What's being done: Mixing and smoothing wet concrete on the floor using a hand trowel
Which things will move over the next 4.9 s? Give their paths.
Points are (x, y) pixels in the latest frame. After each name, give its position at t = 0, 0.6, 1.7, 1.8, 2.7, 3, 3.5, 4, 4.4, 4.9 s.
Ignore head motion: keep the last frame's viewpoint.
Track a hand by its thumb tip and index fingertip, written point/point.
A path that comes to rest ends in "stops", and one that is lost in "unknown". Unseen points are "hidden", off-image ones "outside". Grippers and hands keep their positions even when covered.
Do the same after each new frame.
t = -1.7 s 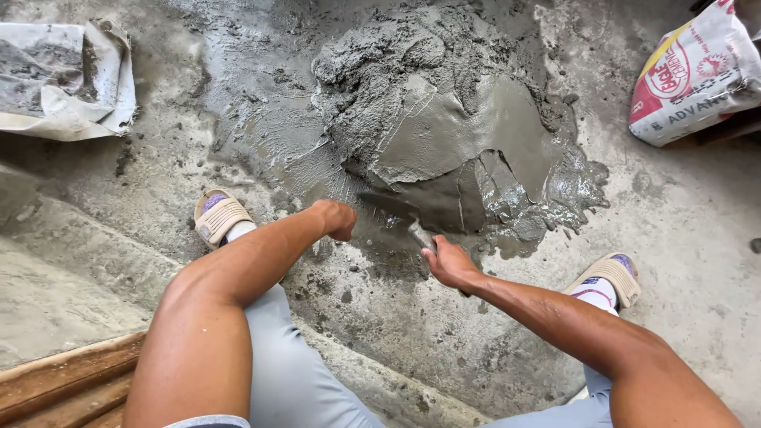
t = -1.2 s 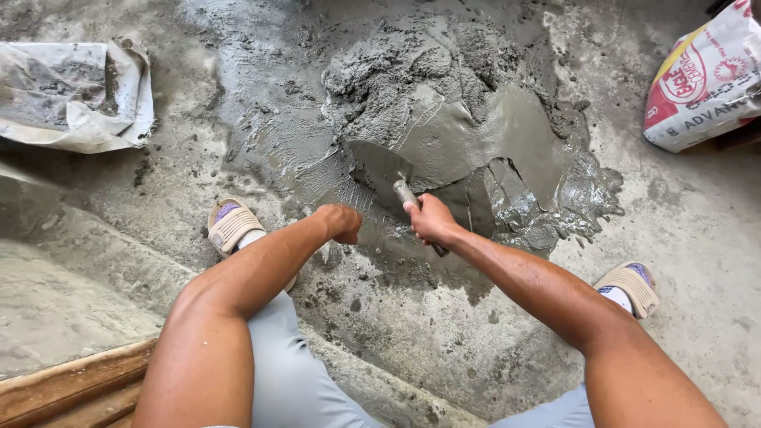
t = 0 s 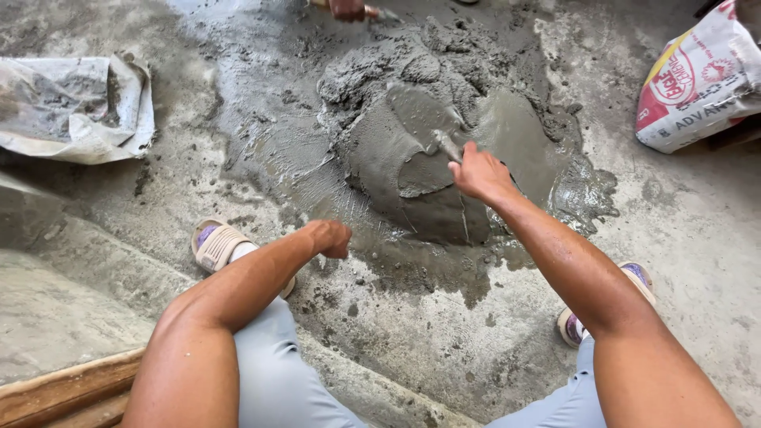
pointed steel hand trowel: (433, 131) (477, 108) (502, 150) (488, 160) (447, 216) (444, 203) (456, 141) (449, 213) (449, 228) (451, 219)
left hand: (343, 254)/(338, 246) (345, 246)/(340, 236) (338, 245)/(333, 235) (336, 242)/(331, 233) (349, 243)/(344, 233) (346, 240)/(340, 230) (346, 240)/(340, 229) (345, 239)/(338, 232) (351, 235)/(342, 227) (347, 236)/(341, 227)
right hand: (453, 162)/(464, 155) (501, 139)/(497, 121) (524, 182)/(530, 178) (521, 198)/(529, 200) (482, 224)/(496, 219) (487, 213)/(503, 210) (497, 155)/(494, 179) (497, 223)/(508, 217) (491, 233)/(505, 224) (489, 225)/(508, 219)

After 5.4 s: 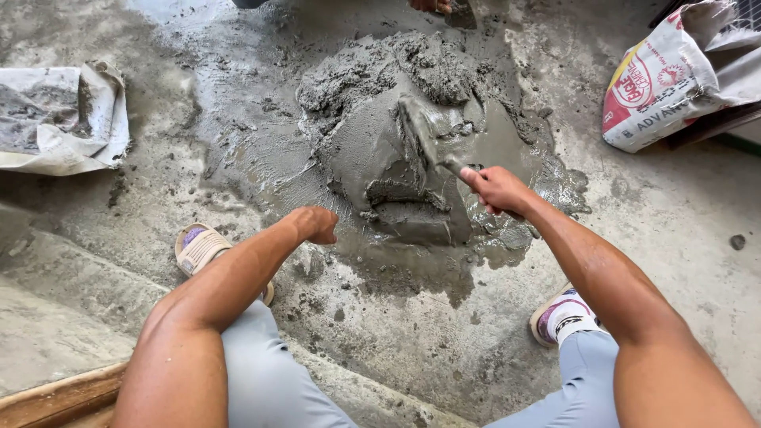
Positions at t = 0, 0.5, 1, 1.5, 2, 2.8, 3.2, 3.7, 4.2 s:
pointed steel hand trowel: (438, 157) (426, 198) (432, 236) (433, 224) (431, 168) (424, 206) (434, 237) (430, 227) (424, 187)
left hand: (331, 241)/(323, 232) (318, 231)/(312, 224) (301, 213)/(298, 213) (300, 215)/(298, 215) (302, 216)/(301, 216) (305, 222)/(305, 222) stops
right hand: (466, 174)/(475, 195) (469, 208)/(487, 211) (472, 239)/(488, 232) (465, 227)/(483, 218) (470, 189)/(492, 198) (466, 222)/(482, 222) (470, 246)/(487, 244) (458, 232)/(479, 227) (462, 205)/(483, 212)

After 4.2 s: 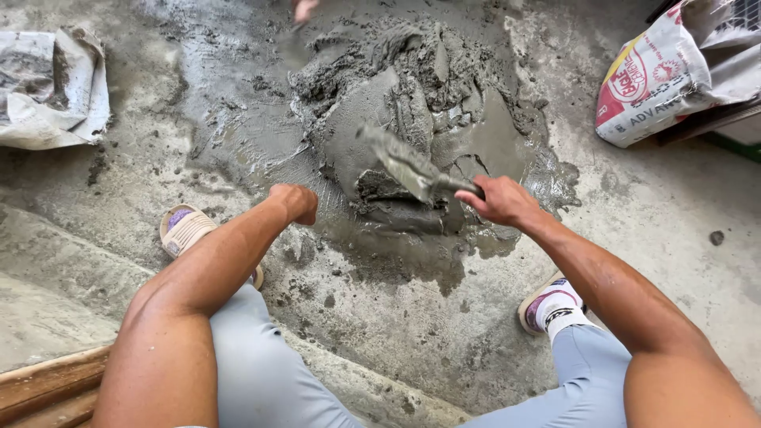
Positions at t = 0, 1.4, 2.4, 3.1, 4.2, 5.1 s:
pointed steel hand trowel: (422, 176) (429, 237) (424, 171) (421, 177) (421, 228) (428, 148)
right hand: (460, 195)/(480, 202) (467, 244)/(484, 236) (462, 200)/(483, 203) (461, 204)/(471, 207) (457, 235)/(476, 229) (457, 169)/(454, 194)

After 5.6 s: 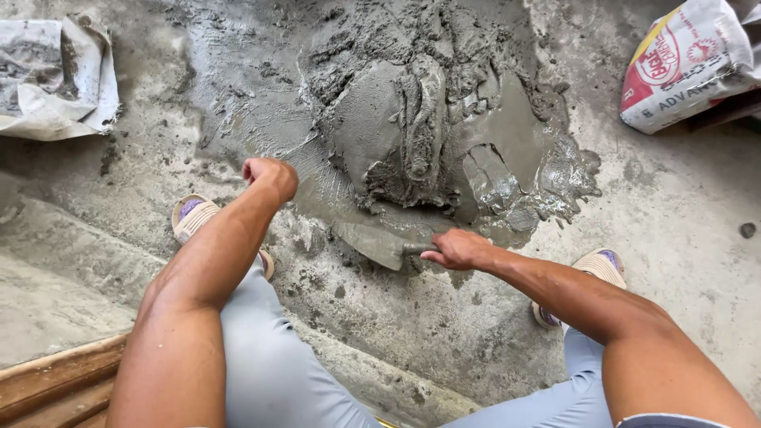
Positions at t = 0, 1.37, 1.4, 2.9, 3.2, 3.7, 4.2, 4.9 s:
pointed steel hand trowel: (388, 248) (432, 117) (432, 115) (376, 151) (399, 131) (427, 111) (346, 186) (396, 120)
left hand: (275, 182)/(270, 183) (293, 190)/(290, 188) (293, 189)/(291, 187) (264, 156)/(243, 142) (274, 156)/(251, 138) (276, 153)/(254, 136) (265, 139)/(245, 130) (273, 131)/(260, 123)
right hand: (424, 255)/(440, 253) (450, 152)/(444, 176) (453, 150)/(445, 174) (395, 190)/(406, 198) (416, 163)/(415, 181) (442, 141)/(421, 162) (366, 218)/(381, 219) (418, 153)/(416, 172)

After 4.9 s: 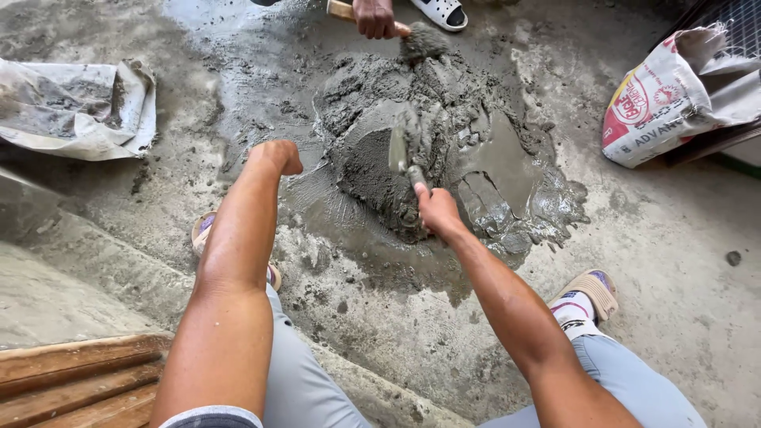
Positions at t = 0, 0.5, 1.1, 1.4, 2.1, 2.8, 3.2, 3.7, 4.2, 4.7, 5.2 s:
pointed steel hand trowel: (404, 159) (438, 145) (366, 225) (377, 199) (457, 137) (457, 154) (452, 150) (489, 252) (457, 276) (445, 236) (460, 159)
left hand: (293, 166)/(281, 160) (291, 158)/(281, 152) (288, 156)/(279, 151) (288, 154)/(279, 149) (295, 164)/(285, 157) (449, 194)/(434, 205) (431, 198)/(423, 179) (438, 265)/(441, 247) (422, 266)/(414, 277) (411, 241)/(406, 238) (430, 197)/(426, 200)
right hand: (423, 190)/(422, 206) (449, 168)/(436, 189) (391, 247)/(406, 247) (401, 226)/(415, 232) (472, 159)/(449, 174) (469, 183)/(427, 206) (513, 166)/(531, 177) (585, 209)/(609, 196) (583, 194)/(606, 178) (581, 195)/(600, 179) (573, 199)/(591, 185)

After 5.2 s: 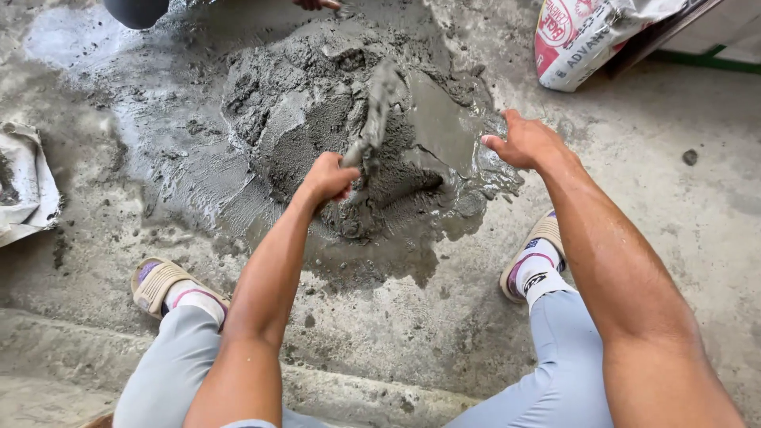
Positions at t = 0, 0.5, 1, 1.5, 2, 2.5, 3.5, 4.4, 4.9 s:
pointed steel hand trowel: (372, 128) (373, 135) (387, 236) (384, 212) (384, 160) (357, 131) (435, 232) (424, 170) (361, 126)
left hand: (354, 177)/(351, 181) (357, 185)/(351, 181) (349, 249)/(346, 246) (348, 223)/(347, 226) (357, 205)/(353, 197) (356, 177)/(352, 178) (401, 255)/(397, 251) (401, 213)/(396, 210) (397, 161)/(392, 169)
right hand: (488, 140)/(507, 119) (486, 138)/(503, 119) (541, 138)/(561, 130) (540, 145)/(563, 133) (541, 143)/(562, 135) (536, 144)/(558, 139) (533, 145)/(555, 142) (530, 148)/(553, 139) (405, 162)/(410, 180)

